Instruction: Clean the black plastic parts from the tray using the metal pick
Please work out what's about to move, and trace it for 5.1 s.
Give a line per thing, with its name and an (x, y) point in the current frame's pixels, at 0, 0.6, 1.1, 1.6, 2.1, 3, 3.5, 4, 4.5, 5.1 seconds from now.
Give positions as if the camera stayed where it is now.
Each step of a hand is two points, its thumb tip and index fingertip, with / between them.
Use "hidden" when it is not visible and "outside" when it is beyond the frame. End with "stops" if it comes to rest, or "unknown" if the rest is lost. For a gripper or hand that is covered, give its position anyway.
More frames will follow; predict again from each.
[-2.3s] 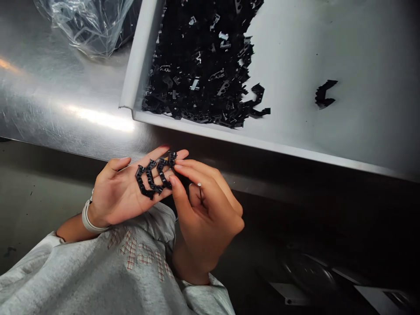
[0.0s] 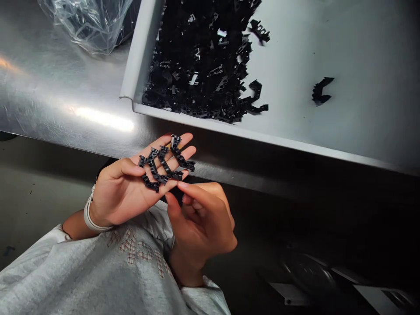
thin metal pick: hidden hidden hidden hidden hidden hidden hidden (156, 237) (153, 232) (162, 223)
left hand: (146, 167)/(169, 132) (148, 163)/(169, 131) (159, 165)/(173, 127) (160, 164)/(178, 132) (161, 163)/(174, 133) (156, 159)/(165, 129) (157, 163)/(176, 132) (157, 164)/(173, 135) (155, 169)/(172, 137) (151, 153)/(176, 138)
right hand: (168, 190)/(178, 180) (164, 184)/(164, 181) (168, 180)/(165, 185) (169, 182)/(166, 189) (166, 183)/(162, 187) (152, 188)/(158, 185) (154, 187)/(155, 190) (148, 199)/(138, 193) (144, 199)/(138, 192) (148, 193)/(143, 185)

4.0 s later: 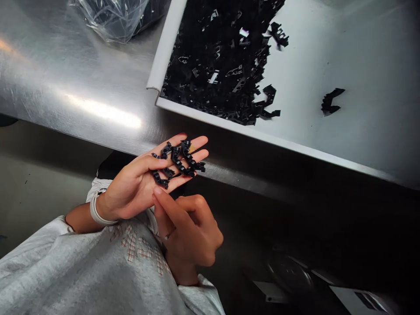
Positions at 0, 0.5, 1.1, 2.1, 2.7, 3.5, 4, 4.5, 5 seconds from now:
handful of black plastic parts: (177, 163) (176, 164) (174, 166) (173, 169) (173, 169) (173, 172) (170, 170) stops
thin metal pick: (169, 234) (165, 229) (174, 221) (172, 222) (210, 186) (205, 207) (207, 207) (209, 207) (206, 203)
left hand: (171, 161)/(186, 133) (169, 166)/(184, 135) (166, 150)/(190, 136) (161, 184)/(188, 144) (162, 167)/(186, 138) (171, 166)/(181, 138) (164, 163)/(185, 141) (156, 155)/(183, 136) (155, 155)/(190, 140)
right hand: (160, 196)/(150, 189) (156, 196)/(149, 188) (159, 190)/(156, 182) (158, 190)/(153, 182) (191, 175)/(191, 167) (188, 189)/(187, 173) (187, 187)/(187, 179) (191, 184)/(193, 176) (184, 182)/(192, 170)

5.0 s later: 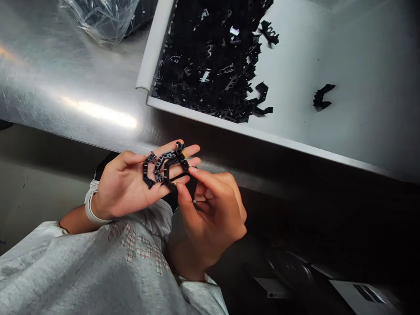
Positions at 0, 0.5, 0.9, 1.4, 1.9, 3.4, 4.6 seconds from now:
thin metal pick: (199, 200) (186, 197) (185, 199) (182, 197) (169, 194) (162, 197) (179, 200)
left hand: (149, 154)/(184, 139) (164, 166)/(181, 134) (162, 170)/(179, 139) (156, 166)/(178, 135) (153, 149)/(177, 133) (144, 149)/(176, 135) (140, 141)/(170, 130)
right hand: (179, 180)/(185, 168) (167, 184)/(168, 179) (167, 184)/(168, 181) (167, 182)/(167, 179) (163, 178)/(156, 171) (156, 183)/(152, 176) (162, 187)/(159, 178)

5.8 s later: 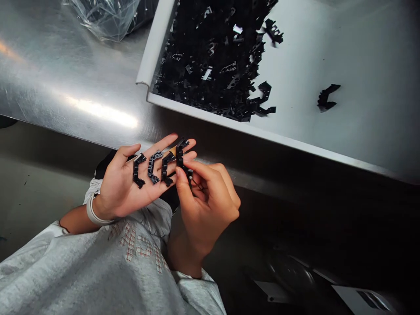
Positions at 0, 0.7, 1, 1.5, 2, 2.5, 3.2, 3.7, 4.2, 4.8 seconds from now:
handful of black plastic parts: (162, 164) (157, 162) (156, 161) (144, 149) (140, 147) (136, 145) hidden hidden hidden hidden
thin metal pick: (198, 186) (208, 191) (222, 197) (219, 190) (160, 192) (167, 195) (186, 185) (178, 190) (184, 194) (184, 192)
left hand: (146, 141)/(175, 133) (139, 136)/(164, 127) (136, 135)/(160, 126) (122, 123)/(146, 111) (129, 136)/(138, 104) (120, 133)/(136, 104) unknown
right hand: (178, 169)/(178, 164) (182, 176)/(182, 166) (193, 175)/(187, 166) (189, 169)/(185, 163) (139, 168)/(137, 164) (148, 170)/(143, 170) (166, 167)/(162, 169) (166, 169)/(157, 173) (174, 176)/(163, 178) (174, 176)/(163, 178)

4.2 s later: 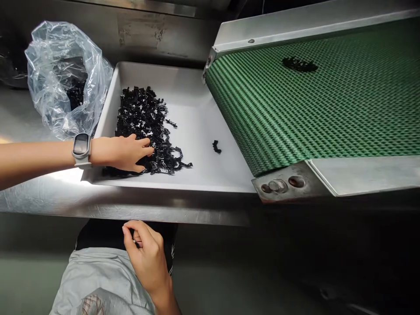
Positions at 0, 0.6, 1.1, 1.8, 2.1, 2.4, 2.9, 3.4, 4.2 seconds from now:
thin metal pick: (137, 242) (138, 241) (140, 240) (149, 254) (152, 242) (151, 248) (156, 249) (166, 240) (148, 239)
left hand: (144, 169)/(147, 160) (145, 164)/(145, 158) (156, 136)/(149, 144) (129, 201)/(143, 198) (130, 199)/(142, 194) (131, 198)/(145, 192) (131, 199)/(143, 194) (131, 207)/(144, 202) (133, 206)/(146, 200)
right hand: (127, 227)/(121, 231) (128, 227)/(121, 232) (131, 226)/(125, 232) (130, 233)/(134, 223) (137, 226)/(137, 223) (134, 227)/(136, 215) (136, 230)/(134, 226) (148, 219)/(144, 216) (147, 226)/(134, 220)

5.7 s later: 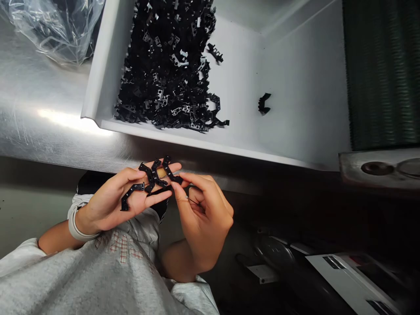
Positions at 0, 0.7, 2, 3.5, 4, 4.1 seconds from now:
handful of black plastic parts: (151, 181) (150, 181) (144, 175) (147, 174) (140, 179) (140, 178)
thin metal pick: (194, 201) (188, 201) (198, 204) (150, 201) (167, 211) (182, 211)
left hand: (150, 171)/(171, 157) (148, 170)/(168, 160) (148, 171)/(143, 167) (145, 162)/(146, 153) (138, 160)/(140, 152) (136, 162)/(139, 153)
right hand: (176, 183)/(176, 178) (169, 181)/(171, 178) (172, 192)/(172, 191) (139, 190)/(141, 181) (152, 196)/(151, 193) (160, 197)/(161, 193)

